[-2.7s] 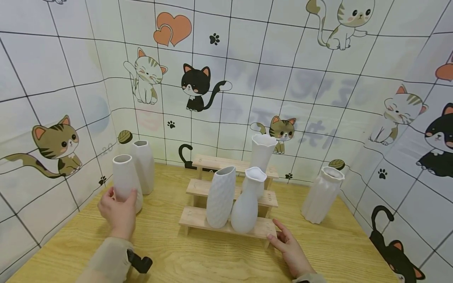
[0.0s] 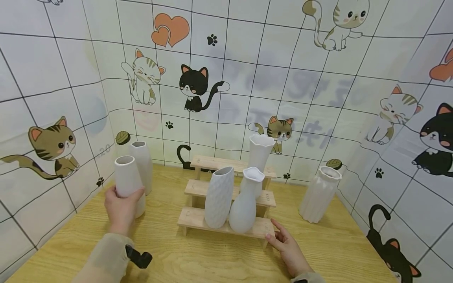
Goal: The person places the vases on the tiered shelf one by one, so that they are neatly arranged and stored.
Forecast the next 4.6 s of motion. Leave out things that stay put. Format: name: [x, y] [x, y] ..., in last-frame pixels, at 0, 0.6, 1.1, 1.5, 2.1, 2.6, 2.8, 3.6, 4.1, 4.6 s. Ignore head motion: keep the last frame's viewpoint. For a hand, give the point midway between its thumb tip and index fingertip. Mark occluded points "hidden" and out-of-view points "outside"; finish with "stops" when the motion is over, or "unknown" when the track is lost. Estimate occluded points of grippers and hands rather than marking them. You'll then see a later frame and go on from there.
white tapered round-mouth vase: [130, 186] [146, 178] [165, 169] [177, 161] [197, 158] [206, 157] [209, 158] [214, 160] stops
left hand: [133, 185] [150, 178] [167, 168] [180, 161] [201, 158] [210, 157] [214, 158] [218, 160] stops

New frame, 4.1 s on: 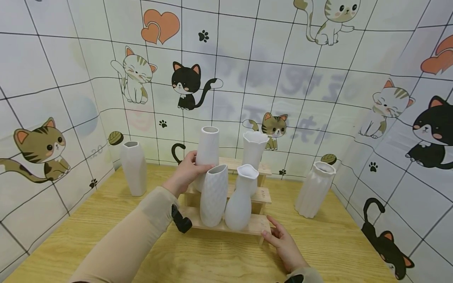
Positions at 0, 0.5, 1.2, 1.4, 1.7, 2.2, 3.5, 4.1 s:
left hand: [211, 159] [211, 159] [211, 160] [209, 160] [201, 161] [176, 169] [130, 174] [131, 168]

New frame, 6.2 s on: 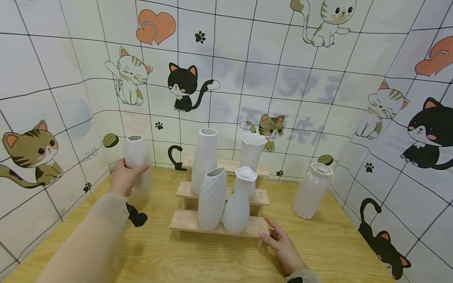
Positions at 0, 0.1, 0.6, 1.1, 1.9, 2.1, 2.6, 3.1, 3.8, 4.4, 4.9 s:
white faceted vase: [138, 165] [140, 162] [151, 147] [160, 133] [186, 127] [189, 128] [194, 129] [197, 129] stops
left hand: [143, 160] [144, 158] [154, 142] [165, 128] [189, 122] [193, 123] [200, 126] [201, 127] [202, 128] [202, 128] [189, 137]

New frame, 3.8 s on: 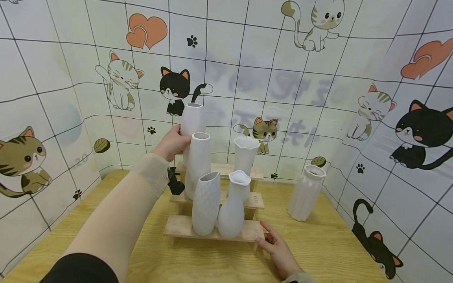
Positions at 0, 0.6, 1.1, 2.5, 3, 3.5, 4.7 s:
left hand: [195, 132] [196, 132] [183, 141] [162, 197] [167, 211] [171, 221] [175, 224]
right hand: [261, 229] [261, 229] [261, 229] [261, 228] [261, 229] [261, 228] [281, 220]

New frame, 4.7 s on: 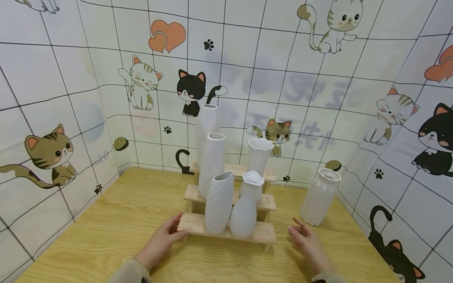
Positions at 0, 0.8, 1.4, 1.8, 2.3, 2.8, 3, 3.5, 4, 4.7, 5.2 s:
white ribbed wide-mouth vase: [320, 197] [320, 197] [320, 196] [321, 196] [320, 196] [320, 196] [320, 196] [320, 196] [319, 195] [318, 193] [314, 187]
right hand: [294, 223] [331, 200] [328, 190] [325, 190] [324, 189] [325, 190] [324, 190] [323, 193] [323, 192] [321, 190] [316, 182]

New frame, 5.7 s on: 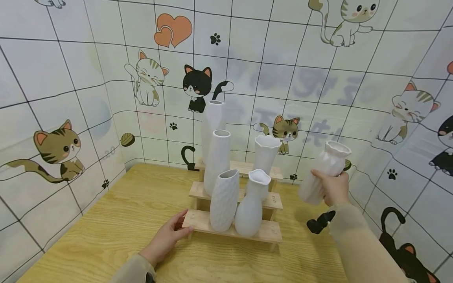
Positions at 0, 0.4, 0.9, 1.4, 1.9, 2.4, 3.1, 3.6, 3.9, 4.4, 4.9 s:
white ribbed wide-mouth vase: [323, 173] [323, 161] [315, 148] [301, 143] [292, 140] [286, 139] [281, 138] [277, 137] stops
right hand: [326, 168] [324, 157] [316, 143] [303, 138] [294, 136] [288, 137] [283, 138] [281, 138] stops

